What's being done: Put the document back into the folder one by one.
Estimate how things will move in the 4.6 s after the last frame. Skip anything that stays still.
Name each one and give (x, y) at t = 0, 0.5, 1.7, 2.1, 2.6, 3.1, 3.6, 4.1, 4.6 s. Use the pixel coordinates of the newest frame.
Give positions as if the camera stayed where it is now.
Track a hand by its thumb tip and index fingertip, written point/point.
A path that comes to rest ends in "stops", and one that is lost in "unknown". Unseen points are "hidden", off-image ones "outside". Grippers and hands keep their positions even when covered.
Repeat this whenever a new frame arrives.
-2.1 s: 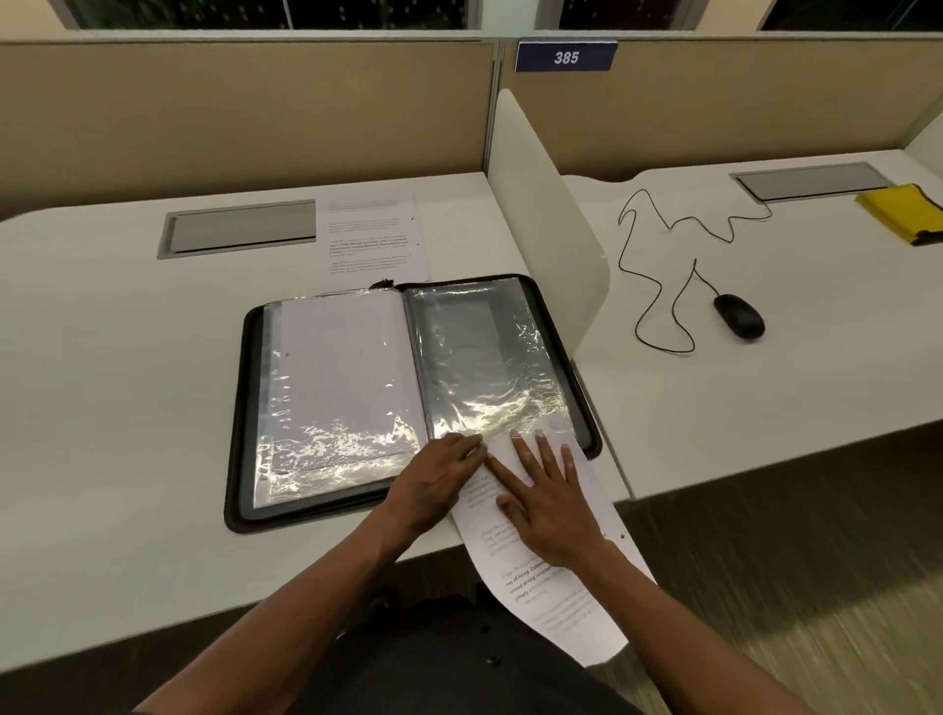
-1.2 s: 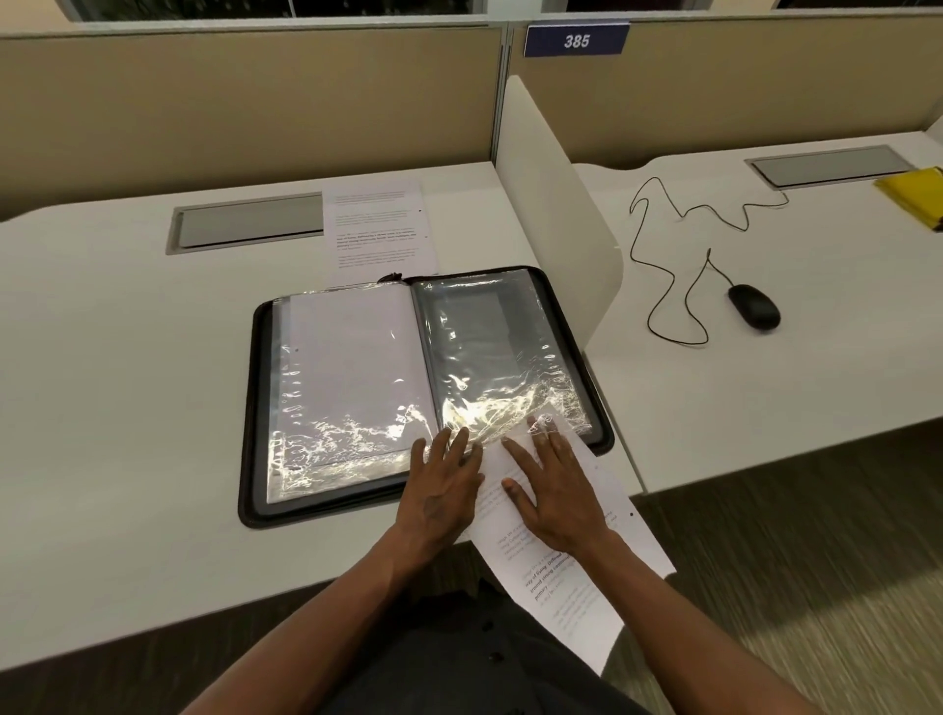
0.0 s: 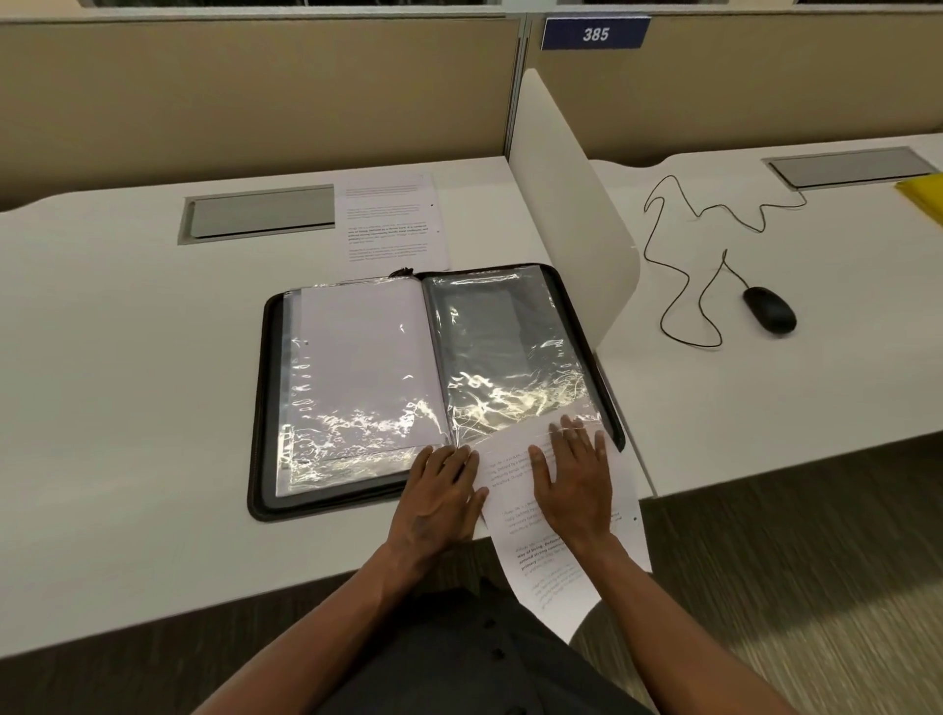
printed white paper sheet: (557, 516) (550, 499) (525, 435) (518, 404) (509, 362) (492, 345) (481, 345) (382, 321) (361, 367)
left hand: (481, 490)/(468, 458) (500, 455)/(494, 426) (488, 441)/(493, 438) (484, 437)/(489, 428) (475, 436)/(484, 430) (459, 433)/(467, 426) (462, 438)/(457, 420) (339, 326)/(344, 319) (306, 410)/(290, 391)
right hand: (537, 452)/(555, 424) (515, 463)/(523, 428) (493, 448)/(496, 416) (490, 442)/(492, 423) (471, 432)/(484, 410) (523, 424)/(527, 438) (540, 387)/(530, 392) (364, 385)/(361, 376) (363, 412)/(378, 379)

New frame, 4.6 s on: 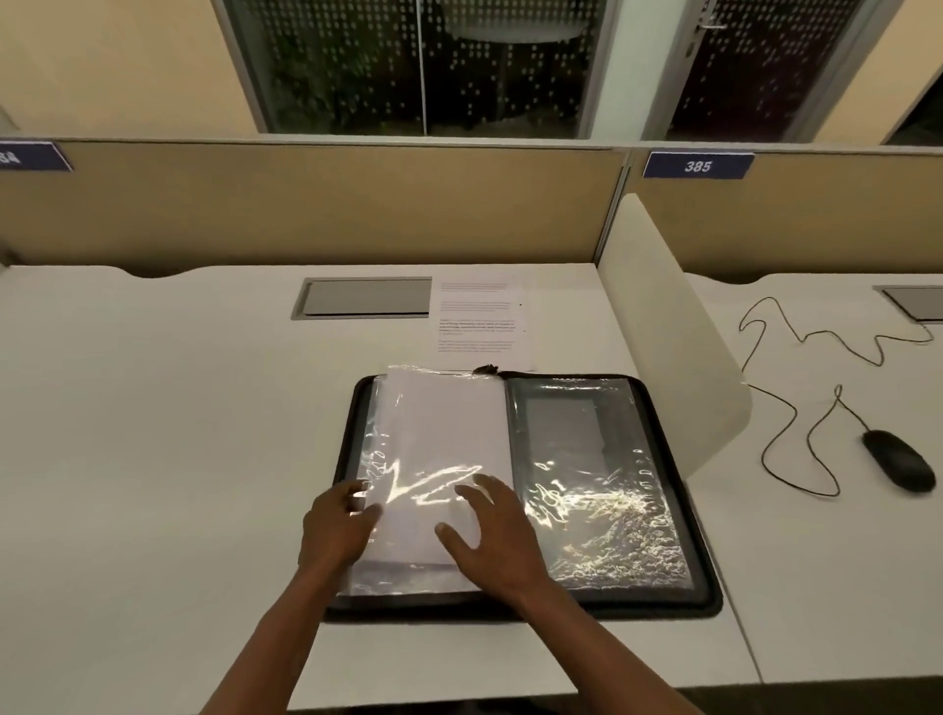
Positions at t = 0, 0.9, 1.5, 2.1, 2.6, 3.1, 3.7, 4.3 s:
printed white paper sheet: (480, 321) (471, 311) (468, 290) (497, 494) (634, 559) (670, 653) outside outside
left hand: (382, 506)/(369, 481) (430, 354)/(418, 346) (418, 309)/(415, 309) (441, 522)/(451, 468) (536, 515)/(550, 511) (587, 552)/(581, 541) (593, 557)/(592, 550) (608, 569)/(608, 550)
right hand: (441, 523)/(457, 484) (509, 351)/(535, 345) (511, 331)/(514, 325) (543, 566)/(553, 545) (669, 603)/(648, 582) outside/(690, 673) outside/(710, 711) (785, 704)/(755, 702)

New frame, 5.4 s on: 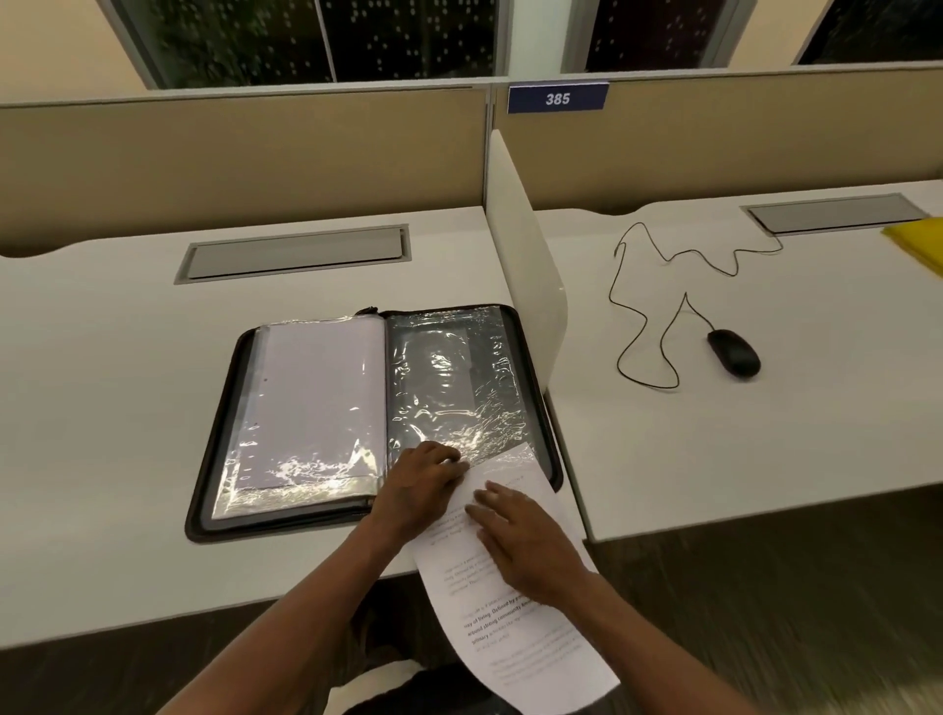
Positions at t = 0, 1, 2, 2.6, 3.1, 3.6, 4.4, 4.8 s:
printed white paper sheet: (504, 582) (508, 568) (503, 562) (498, 569) (481, 555) (480, 534) (469, 489) (468, 461)
left hand: (458, 474)/(464, 467) (443, 529)/(437, 510) (422, 516)/(409, 494) (427, 535)/(408, 503) (428, 521)/(403, 502) (433, 519)/(409, 503) (434, 509)/(419, 500) (429, 502)/(423, 494)
right hand: (482, 528)/(471, 502) (448, 525)/(440, 477) (450, 502)/(453, 469) (463, 481)/(480, 442) (470, 494)/(476, 455) (464, 499)/(472, 463) (448, 504)/(449, 477) (440, 492)/(444, 467)

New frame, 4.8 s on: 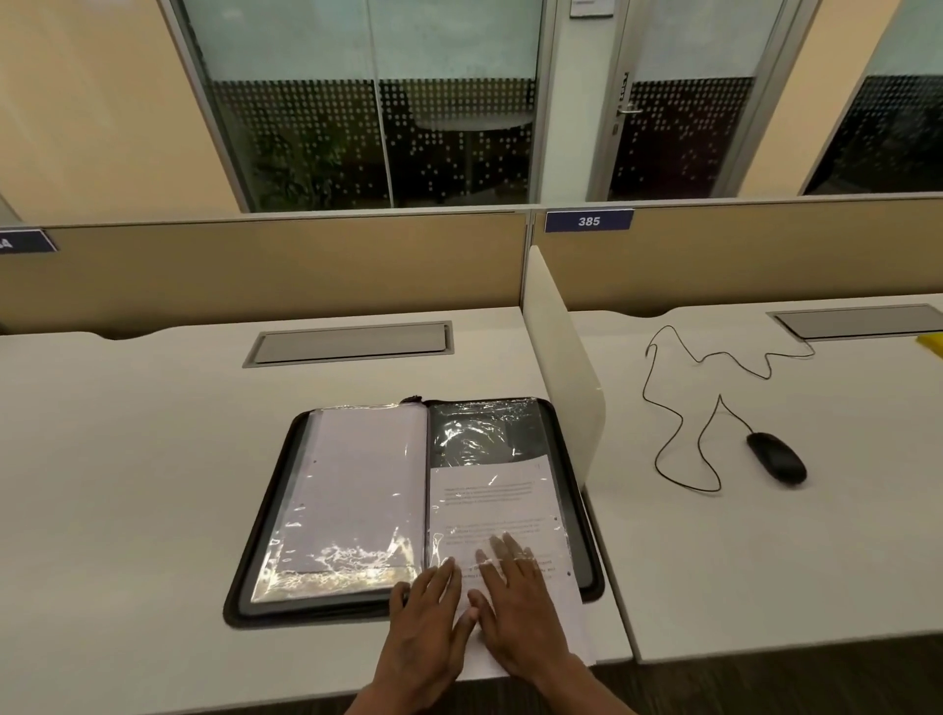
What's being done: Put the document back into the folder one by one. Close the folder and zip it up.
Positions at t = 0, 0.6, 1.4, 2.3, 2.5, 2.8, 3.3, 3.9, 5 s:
black zippered document folder: (423, 504) (423, 504) (423, 504) (423, 504) (414, 499) (419, 506) (421, 504) (415, 504) (389, 464)
printed white paper sheet: (504, 557) (494, 511) (485, 476) (485, 476) (472, 473) (381, 439) (351, 478) (352, 481) (339, 446)
left hand: (466, 599)/(458, 591) (470, 604)/(463, 579) (464, 599)/(467, 563) (301, 533)/(282, 514) (289, 520)/(272, 509) (277, 508)/(258, 487) (256, 508)/(255, 493) (272, 495)/(262, 494) (288, 423)/(286, 412)
right hand: (476, 589)/(481, 562) (464, 572)/(469, 557) (464, 563)/(468, 579) (531, 509)/(549, 504) (496, 489)/(501, 478) (361, 480)/(360, 461) (310, 486)/(321, 488) (523, 506)/(567, 509) (476, 407)/(480, 410)

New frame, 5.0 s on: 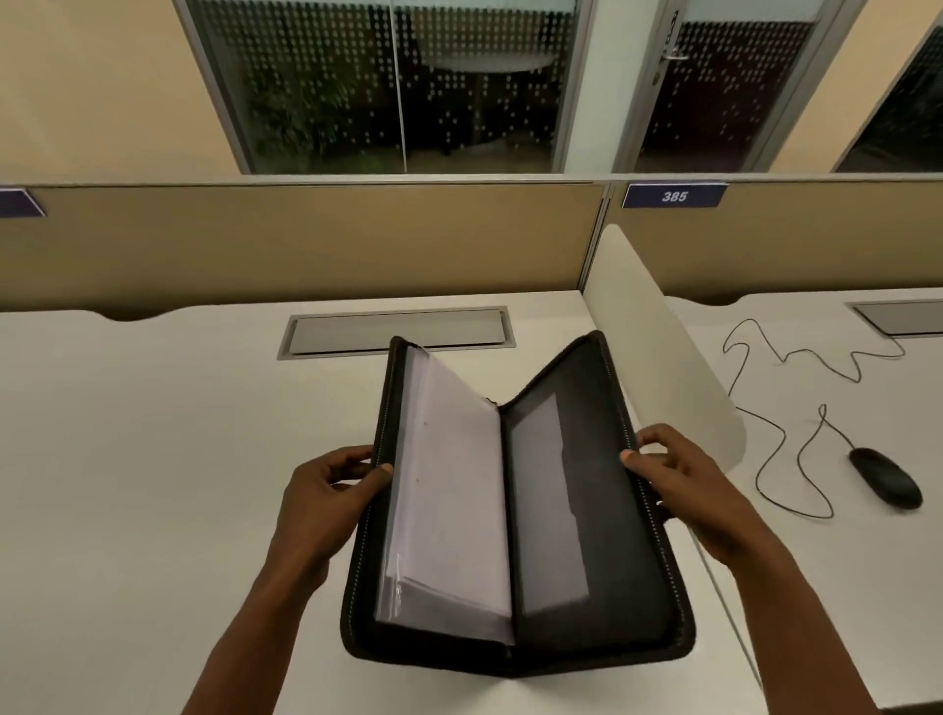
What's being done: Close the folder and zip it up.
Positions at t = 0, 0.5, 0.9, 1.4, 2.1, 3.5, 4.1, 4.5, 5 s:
black zippered document folder: (511, 516) (508, 502) (530, 498) (485, 420) (463, 432) (438, 472) (437, 475) (441, 473) (455, 474)
left hand: (388, 467)/(379, 448) (456, 428)/(494, 429) (499, 431)/(536, 432) (366, 347)/(286, 308) (348, 361)/(262, 292) (254, 354)/(274, 337) (231, 333)/(273, 337) (241, 327)/(267, 339) (248, 328)/(271, 345)
right hand: (622, 452)/(624, 454) (489, 400)/(509, 416) (515, 406)/(531, 395) (546, 380)/(542, 363) (546, 464)/(535, 409) (248, 327)/(230, 314) (246, 329)/(245, 325) (251, 314)/(223, 274) (326, 306)/(303, 297)

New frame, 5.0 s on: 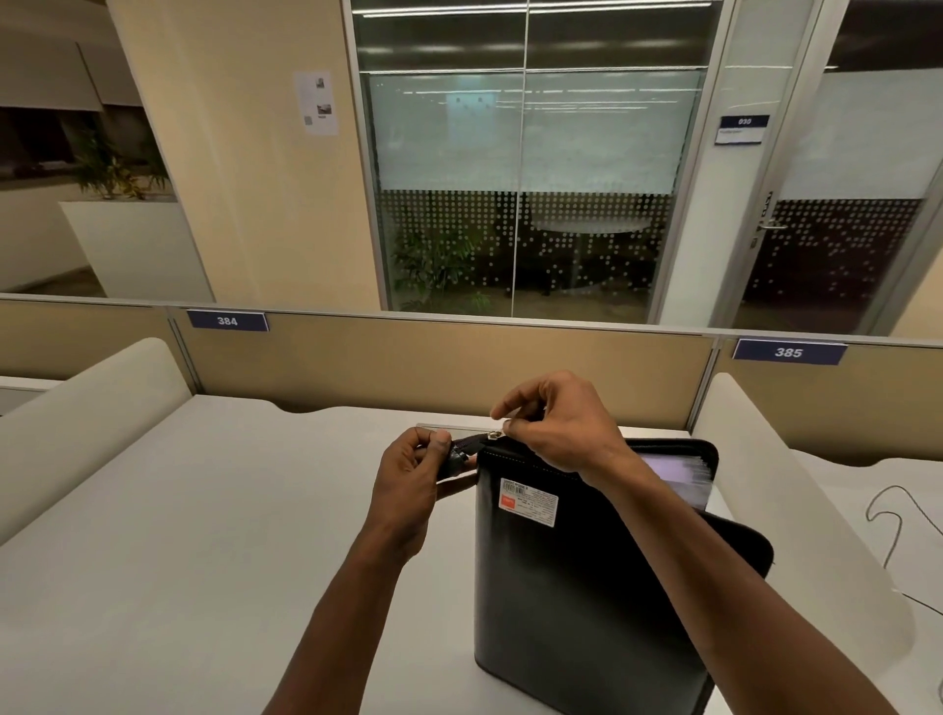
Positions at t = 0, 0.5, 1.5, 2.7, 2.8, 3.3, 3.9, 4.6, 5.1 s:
black zippered document folder: (604, 582) (608, 573) (584, 549) (576, 531) (573, 527) (565, 522) (561, 513) (458, 572) (435, 647)
left hand: (444, 432)/(458, 447) (502, 430)/(499, 395) (535, 475)/(556, 443) (576, 515)/(566, 438) (576, 508)/(564, 433) (583, 508)/(567, 432) (583, 496)/(566, 416) (431, 509)/(385, 473) (392, 586)/(330, 575)
right hand: (505, 423)/(491, 415) (566, 439)/(550, 431) (638, 449)/(641, 448) (682, 556)/(689, 571) (675, 573)/(681, 590) (657, 638)/(662, 658) (660, 658)/(649, 645) (622, 628)/(608, 621) (601, 669)/(593, 665)

